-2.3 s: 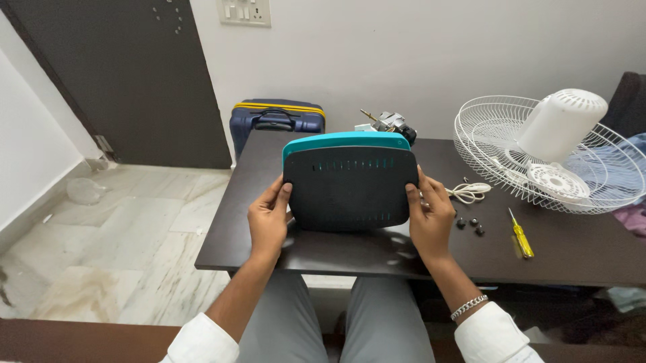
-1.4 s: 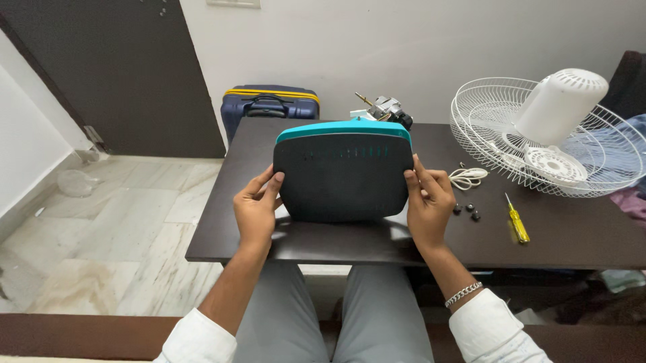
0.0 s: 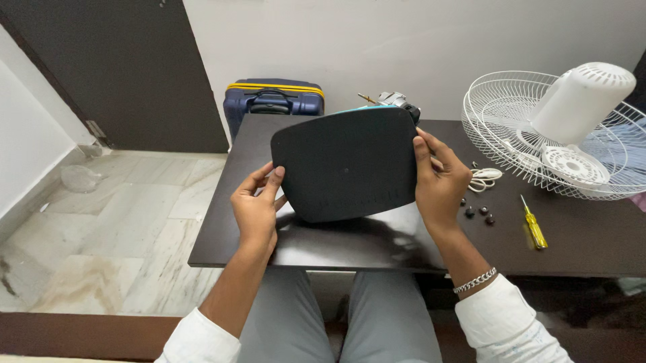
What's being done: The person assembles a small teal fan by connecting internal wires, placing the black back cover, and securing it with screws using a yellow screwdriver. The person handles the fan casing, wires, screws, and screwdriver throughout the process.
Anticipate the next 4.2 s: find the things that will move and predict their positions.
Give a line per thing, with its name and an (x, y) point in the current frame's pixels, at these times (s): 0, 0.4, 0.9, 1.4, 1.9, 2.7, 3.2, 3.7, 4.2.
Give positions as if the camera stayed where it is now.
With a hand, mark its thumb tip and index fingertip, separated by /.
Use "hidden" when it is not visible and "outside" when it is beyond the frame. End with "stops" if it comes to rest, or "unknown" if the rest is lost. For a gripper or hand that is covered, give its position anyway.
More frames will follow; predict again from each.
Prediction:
black back cover: (345, 166) (342, 166) (343, 168) (351, 178) (356, 183) (352, 186) (353, 182) stops
teal fan body with motor: (347, 113) (346, 111) (345, 117) (352, 129) (357, 133) (357, 134) (356, 129) stops
left hand: (280, 169)/(278, 162) (279, 169)/(276, 162) (288, 169)/(269, 138) (305, 183)/(280, 135) (314, 175)/(285, 137) (314, 167)/(295, 138) (313, 162)/(291, 134) stops
right hand: (417, 140)/(416, 129) (411, 142)/(412, 132) (411, 148)/(408, 123) (416, 166)/(428, 134) (420, 169)/(436, 138) (408, 176)/(430, 144) (426, 180)/(426, 151) (427, 204)/(422, 185) (423, 197)/(425, 171)

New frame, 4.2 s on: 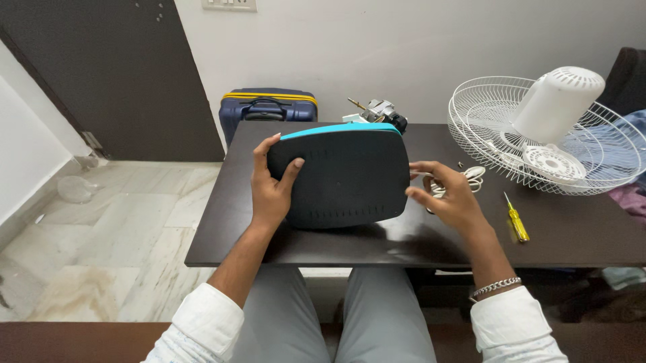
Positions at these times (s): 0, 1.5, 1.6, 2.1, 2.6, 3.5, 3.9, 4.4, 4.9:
left hand: (302, 161)/(279, 137) (315, 233)/(256, 159) (313, 242)/(257, 167) (308, 236)/(256, 168) (306, 237)/(264, 171) (304, 229)/(261, 161) (300, 222)/(260, 151) (291, 212)/(263, 156) (289, 210)/(264, 155)
right hand: (408, 193)/(410, 169) (405, 160)/(408, 142) (404, 161)/(407, 143) (407, 168)/(409, 150) (406, 169)/(408, 147) (404, 171)/(407, 149) (403, 170)/(406, 149) (402, 169)/(406, 146) (398, 172)/(408, 149)

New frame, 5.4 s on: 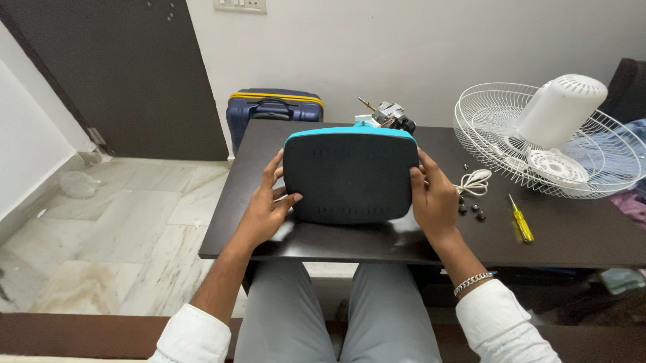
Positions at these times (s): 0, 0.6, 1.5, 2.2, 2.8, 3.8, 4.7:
white power cord: (472, 183) (472, 183) (472, 183) (476, 183) (452, 182) (478, 183) (478, 183)
black rubber foot with screw: (480, 216) (480, 216) (480, 216) hidden hidden (484, 217) (395, 150)
left hand: (296, 197)/(280, 150) (314, 188)/(282, 135) (335, 162)/(304, 127) (376, 180)/(365, 128) (378, 178)/(366, 131) (383, 178)/(373, 126) (386, 158)/(369, 123)
right hand: (412, 168)/(419, 148) (416, 166)/(410, 157) (404, 165)/(399, 158) (406, 186)/(406, 168) (440, 187)/(442, 178) (483, 217)/(486, 207) (395, 156)/(399, 147)

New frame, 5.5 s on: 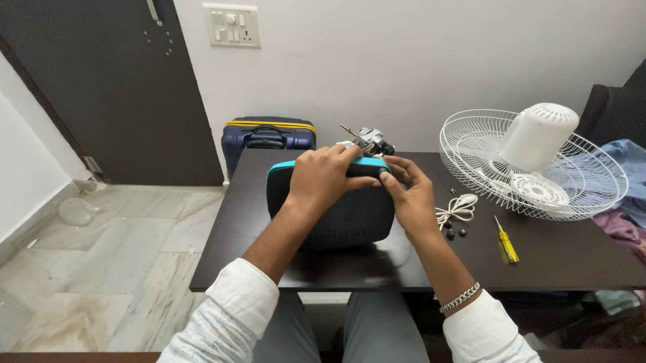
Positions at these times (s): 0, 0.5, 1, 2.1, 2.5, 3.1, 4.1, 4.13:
yellow screwdriver: (507, 242) (507, 242) (507, 242) (510, 216) (431, 224) (405, 214) (394, 211) (394, 211)
left hand: (376, 183)/(356, 152) (377, 184)/(370, 157) (374, 176)/(376, 167) stops
right hand: (382, 174)/(384, 159) (386, 173)/(397, 167) (394, 174)/(402, 169) (506, 221)/(515, 212) (416, 221)/(430, 212) (393, 206)/(407, 207) (383, 206)/(391, 204) (382, 206)/(391, 203)

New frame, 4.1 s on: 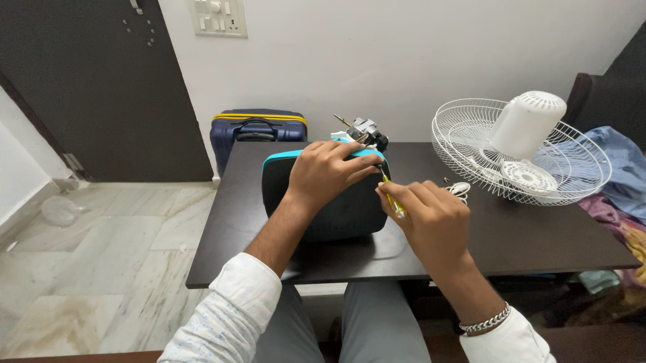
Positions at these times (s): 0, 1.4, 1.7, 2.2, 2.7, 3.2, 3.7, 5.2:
right hand: (379, 193)/(388, 190) (377, 211)/(375, 205) (377, 213)/(375, 212) (377, 217)/(377, 210) (381, 212)/(382, 208) (372, 215)/(371, 212) (382, 214)/(377, 206) (366, 213)/(367, 211)

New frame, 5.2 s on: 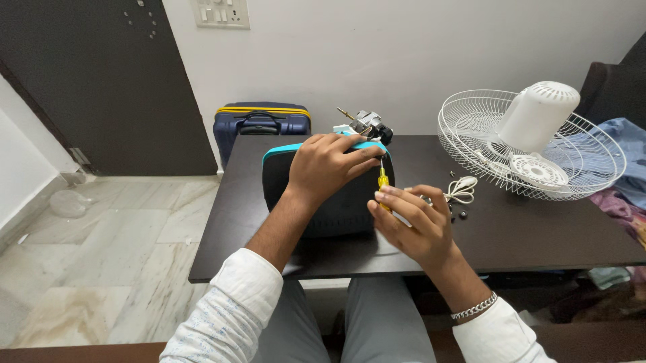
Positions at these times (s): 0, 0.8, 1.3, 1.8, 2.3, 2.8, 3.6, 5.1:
right hand: (369, 208)/(369, 207) (381, 206)/(379, 203) (380, 207)/(383, 204) (385, 209)/(387, 207) (382, 202)/(391, 199) (384, 208)/(394, 206) (379, 209)/(382, 202) (386, 223)/(387, 221)

